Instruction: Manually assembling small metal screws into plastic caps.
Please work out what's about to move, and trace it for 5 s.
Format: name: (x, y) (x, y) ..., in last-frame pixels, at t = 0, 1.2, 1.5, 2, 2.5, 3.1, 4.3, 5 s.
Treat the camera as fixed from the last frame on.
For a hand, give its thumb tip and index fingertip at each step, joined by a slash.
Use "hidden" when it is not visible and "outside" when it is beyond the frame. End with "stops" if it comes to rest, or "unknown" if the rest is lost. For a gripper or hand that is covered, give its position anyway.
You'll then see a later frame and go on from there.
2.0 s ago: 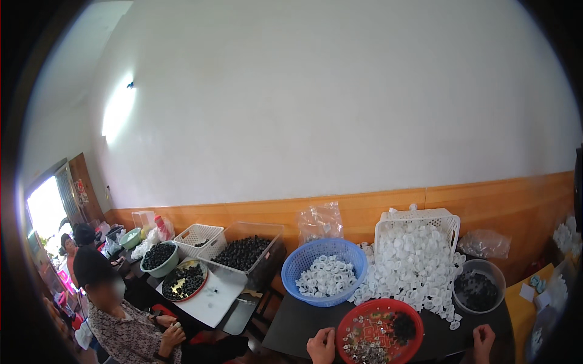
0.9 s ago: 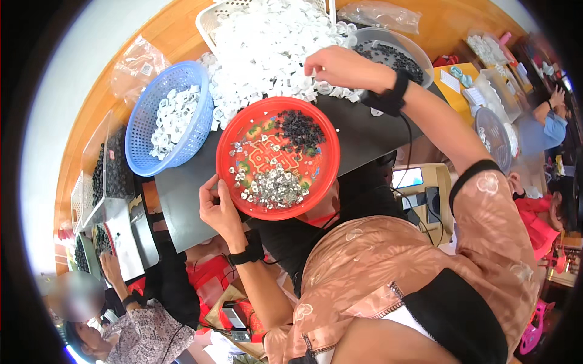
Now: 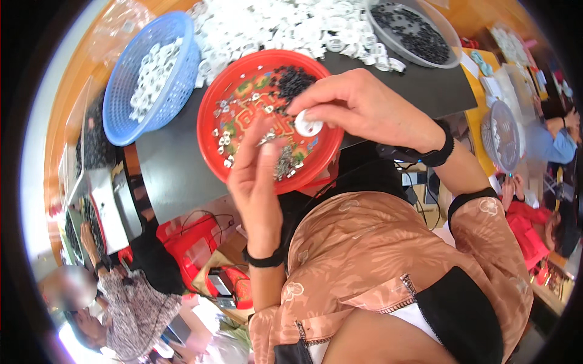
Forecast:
white round plastic cap: (308, 124) (255, 145) (247, 156) (248, 161) (266, 152) (256, 153) (260, 149) (262, 153)
small silver metal clip: hidden hidden hidden hidden (242, 141) (243, 139) (260, 150) (261, 153)
left hand: (264, 146)/(257, 123) (248, 155)/(240, 135) (231, 167)/(228, 148) (232, 171)/(232, 153) (240, 157)/(247, 147) (240, 154)/(240, 144) (244, 158)/(242, 137) (257, 157)/(250, 141)
right hand: (315, 115)/(302, 106) (267, 148)/(257, 134) (276, 126)/(260, 114) (266, 103)/(269, 101) (253, 137)/(253, 135) (255, 136)/(261, 127) (271, 161)/(260, 141) (272, 163)/(266, 147)

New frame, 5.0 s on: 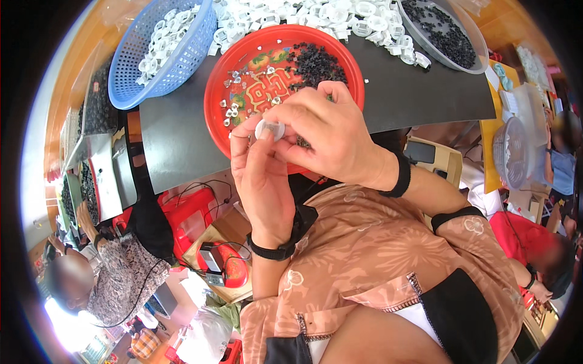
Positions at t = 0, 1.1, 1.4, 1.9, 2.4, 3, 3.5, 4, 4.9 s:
white round plastic cap: (270, 130) (258, 141) (260, 137) (272, 130) (270, 134) (267, 124) (259, 122) (268, 114) hidden
small silver metal clip: (270, 130) (258, 141) (260, 137) hidden hidden hidden hidden hidden hidden
left hand: (265, 133)/(260, 116) (248, 143)/(253, 120) (238, 135)/(252, 118) (252, 122)/(263, 111) (253, 127)/(263, 121) (244, 131)/(261, 104) (246, 135)/(253, 112) (250, 121)/(255, 101) (241, 138)/(246, 129)
right hand: (279, 142)/(276, 124) (286, 68)/(289, 62) (281, 77)/(284, 69) (277, 121)/(270, 115) (275, 125)/(277, 115) (281, 133)/(287, 125) (272, 135)/(276, 126) (289, 120)/(290, 112) (358, 31)/(354, 24)

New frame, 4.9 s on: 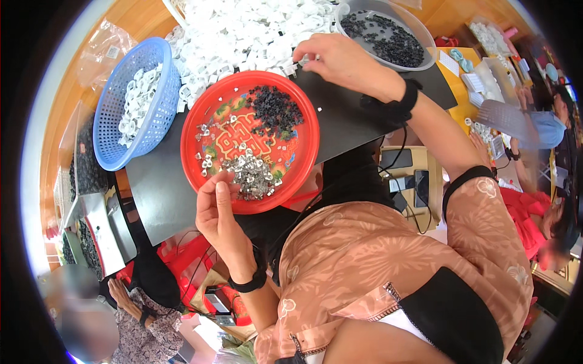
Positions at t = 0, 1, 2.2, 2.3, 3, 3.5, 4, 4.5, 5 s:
white round plastic cap: (304, 60) (248, 164) (212, 179) (215, 178) (248, 168) (246, 165) (241, 161) stops
left hand: (219, 183)/(222, 174) (233, 167)/(238, 144) (208, 191)/(200, 169) (212, 188)/(203, 168) (231, 170)/(233, 159) (234, 167)/(234, 159) (229, 171)/(228, 154) (235, 170)/(226, 149) (235, 170)/(227, 145)
right hand: (306, 62)/(301, 56) (258, 156)/(244, 151) (264, 145)/(265, 141) (263, 152)/(265, 147) (246, 154)/(243, 155) (247, 149)/(243, 143) (252, 149)/(260, 143) (260, 164)/(253, 157) (257, 167)/(248, 148)

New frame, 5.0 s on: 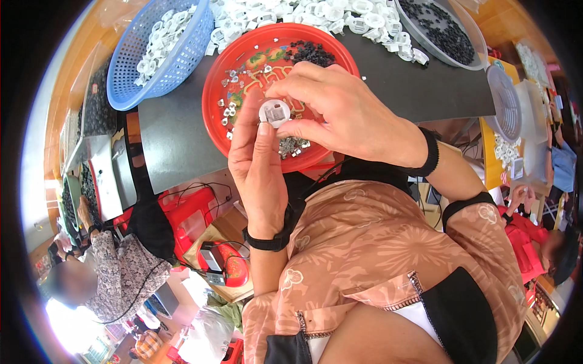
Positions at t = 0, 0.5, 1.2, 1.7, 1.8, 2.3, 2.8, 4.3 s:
white round plastic cap: (274, 114) (269, 115) (264, 117) (263, 119) (264, 119) (265, 129) (263, 133) (285, 128)
small silver metal clip: (273, 114) (268, 115) (267, 115) (266, 116) (266, 118) (264, 125) (264, 132) hidden
small black plastic insert: hidden hidden hidden hidden hidden hidden (288, 56) (282, 116)
left hand: (263, 122)/(257, 94) (260, 123)/(249, 97) (255, 121)/(253, 105) (258, 122)/(254, 109) (260, 121)/(256, 106) (262, 134)/(256, 112) (253, 138)/(255, 114) (269, 124)/(277, 116)
right hand: (288, 124)/(283, 101) (284, 129)/(273, 98) (274, 129)/(269, 109) (277, 135)/(270, 110) (277, 133)/(270, 109) (288, 137)/(275, 115) (296, 49)/(295, 46) (297, 109)/(292, 103)

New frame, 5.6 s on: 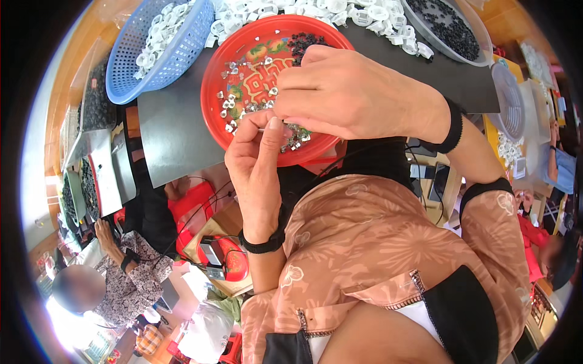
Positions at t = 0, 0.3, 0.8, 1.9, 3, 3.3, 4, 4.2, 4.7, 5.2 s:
white round plastic cap: hidden (273, 109) (283, 103) (219, 25) hidden hidden hidden hidden hidden hidden
white round plastic cap: hidden hidden hidden hidden (300, 85) (289, 97) (269, 108) (240, 114) (237, 120) (241, 119)
left hand: (272, 121)/(281, 114) (264, 114)/(265, 90) (273, 117)/(273, 94) (186, 43)/(199, 27) (295, 100)/(287, 75) (286, 111)/(273, 86) (251, 121)/(256, 100) (221, 128)/(232, 108) (216, 131)/(225, 100) (218, 127)/(230, 101)
right hand: (296, 125)/(296, 112) (297, 112)/(304, 100) (298, 111)/(306, 101) (352, 65)/(353, 63) (323, 89)/(315, 82) (313, 112)/(298, 83) (301, 114)/(311, 88) (317, 91)/(323, 78) (302, 106)/(299, 100) (311, 98)/(311, 93)

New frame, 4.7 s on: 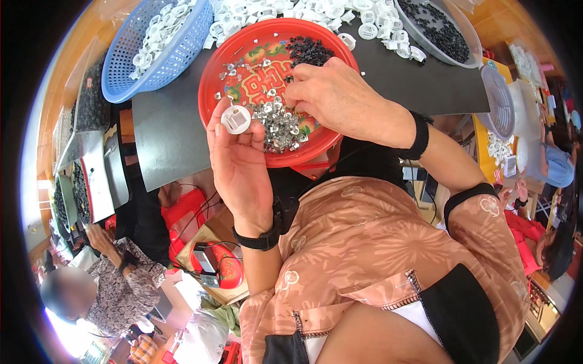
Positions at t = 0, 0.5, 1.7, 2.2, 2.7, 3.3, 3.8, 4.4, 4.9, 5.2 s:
white round plastic cap: (236, 119) (239, 119) (256, 123) (262, 130) (253, 131) (269, 121) (274, 110) (273, 112) (277, 112) (278, 111)
small silver metal clip: hidden hidden (279, 114) (276, 105) (283, 95) (277, 105) (276, 104) (273, 110) (277, 110) (279, 110)
left hand: (215, 129)/(224, 100) (217, 126)/(228, 101) (264, 115)/(263, 105) (273, 118)/(273, 116) (258, 117)/(264, 112) (254, 115)/(268, 107) (253, 115)/(258, 93) (253, 112)/(265, 92) (254, 111)/(273, 92) (254, 110)/(274, 91)
right hand: (299, 107)/(296, 101) (308, 99)/(308, 95) (292, 114)/(288, 119) (288, 107)/(279, 113) (295, 97)/(280, 96) (295, 108)/(296, 102) (289, 106)/(293, 100) (294, 117)/(284, 109) (302, 108)/(289, 103) (303, 106)/(291, 102)

